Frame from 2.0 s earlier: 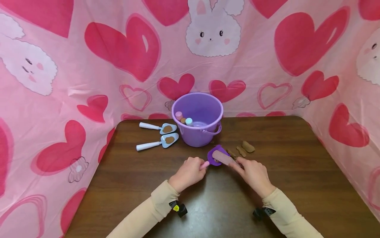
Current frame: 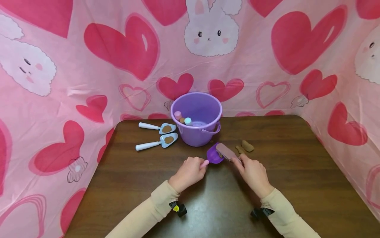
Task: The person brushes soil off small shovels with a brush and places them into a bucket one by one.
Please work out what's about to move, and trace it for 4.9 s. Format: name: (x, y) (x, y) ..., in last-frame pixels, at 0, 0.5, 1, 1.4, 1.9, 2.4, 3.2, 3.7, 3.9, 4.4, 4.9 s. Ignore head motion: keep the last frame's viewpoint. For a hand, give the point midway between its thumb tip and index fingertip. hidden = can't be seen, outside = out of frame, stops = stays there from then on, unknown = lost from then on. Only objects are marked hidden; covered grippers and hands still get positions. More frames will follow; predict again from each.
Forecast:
purple shovel with pink handle: (213, 157) (214, 156) (214, 158) (216, 159) (215, 160) (216, 158) (218, 152) stops
pink scrub brush: (229, 154) (229, 155) (232, 154) (235, 154) (226, 159) (240, 150) (227, 167) (233, 162) (237, 158) (233, 162) (238, 158)
left hand: (204, 171) (206, 171) (205, 172) (206, 172) (207, 172) (205, 172) (208, 168) stops
right hand: (236, 165) (237, 165) (241, 164) (242, 163) (235, 168) (246, 159) (229, 174) (235, 169) (238, 167) (234, 170) (240, 166)

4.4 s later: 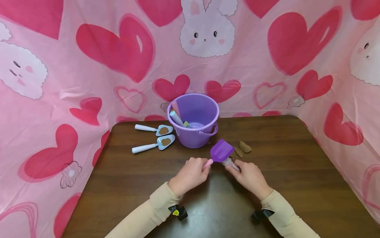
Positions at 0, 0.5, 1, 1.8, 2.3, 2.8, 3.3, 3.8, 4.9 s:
purple shovel with pink handle: (218, 154) (216, 156) (220, 152) (220, 150) (218, 154) (219, 150) (217, 151) (220, 153) (195, 119)
pink scrub brush: (230, 164) (236, 159) (230, 164) (231, 162) (238, 155) (232, 160) (238, 155) stops
left hand: (209, 171) (206, 172) (211, 169) (212, 167) (209, 169) (211, 165) (208, 167) (211, 169) (181, 123)
right hand: (232, 172) (238, 167) (233, 171) (235, 171) (242, 164) (236, 167) (243, 166) (243, 162) (247, 167)

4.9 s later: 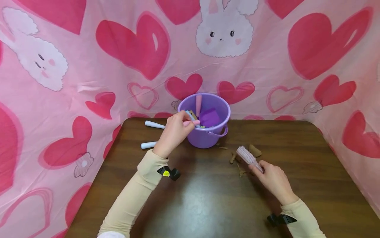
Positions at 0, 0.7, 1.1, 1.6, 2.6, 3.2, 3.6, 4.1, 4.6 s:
purple shovel with pink handle: (205, 120) (194, 122) stops
pink scrub brush: (249, 159) (244, 161) (244, 162) (245, 163) (244, 160) (242, 157) (233, 160) (234, 160) (229, 160)
light blue shovel: (151, 145) (151, 145) (169, 141) (169, 142) (193, 157) (213, 159) (219, 160) stops
left hand: (192, 122) (176, 119) (159, 136) (160, 149) (180, 164) (201, 167) (209, 169) stops
right hand: (256, 171) (252, 174) (251, 175) (252, 175) (250, 173) (252, 167) (243, 170) (243, 172) (240, 171)

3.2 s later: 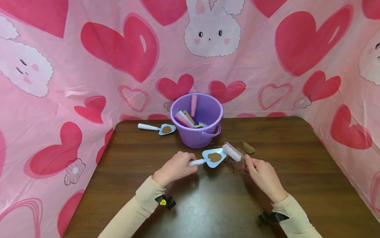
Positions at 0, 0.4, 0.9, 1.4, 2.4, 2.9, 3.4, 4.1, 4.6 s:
pink scrub brush: (236, 155) (227, 158) (228, 159) (223, 159) (228, 156) (223, 161) (228, 155) (227, 157) (229, 153)
left hand: (196, 168) (203, 169) stops
right hand: (245, 164) (237, 168) (237, 170) (234, 169) (237, 167) (236, 170) (237, 167) (236, 168) (238, 165)

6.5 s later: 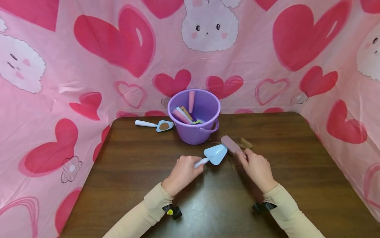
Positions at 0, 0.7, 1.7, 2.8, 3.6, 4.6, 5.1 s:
pink scrub brush: (234, 147) (223, 163) (223, 162) (236, 153) (237, 151) (228, 162) (235, 152)
right hand: (242, 158) (228, 169) (230, 168) (243, 162) (245, 162) (235, 168) (243, 162)

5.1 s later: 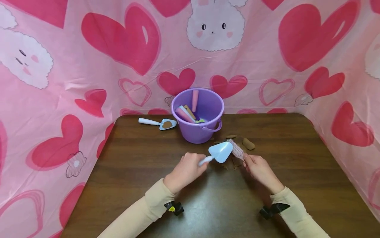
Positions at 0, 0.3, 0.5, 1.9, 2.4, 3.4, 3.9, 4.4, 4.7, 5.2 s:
pink scrub brush: (238, 152) (238, 150) (237, 150) (234, 154) (229, 156) (230, 160) (230, 161) (230, 162) (231, 162) (230, 156)
light blue shovel: (214, 155) (213, 150) (208, 137) (184, 117) stops
light blue shovel: (161, 124) (161, 124) (161, 124) (161, 124) (160, 124) (158, 127) (157, 135) (170, 149) (184, 155) (200, 160)
left hand: (205, 166) (202, 158) (196, 145) (168, 109) (151, 119) (149, 132) (149, 142) (159, 156) (171, 162) (190, 169)
right hand: (246, 162) (245, 158) (245, 158) (243, 163) (238, 165) (238, 169) (239, 168) (239, 170) (240, 169) (240, 165)

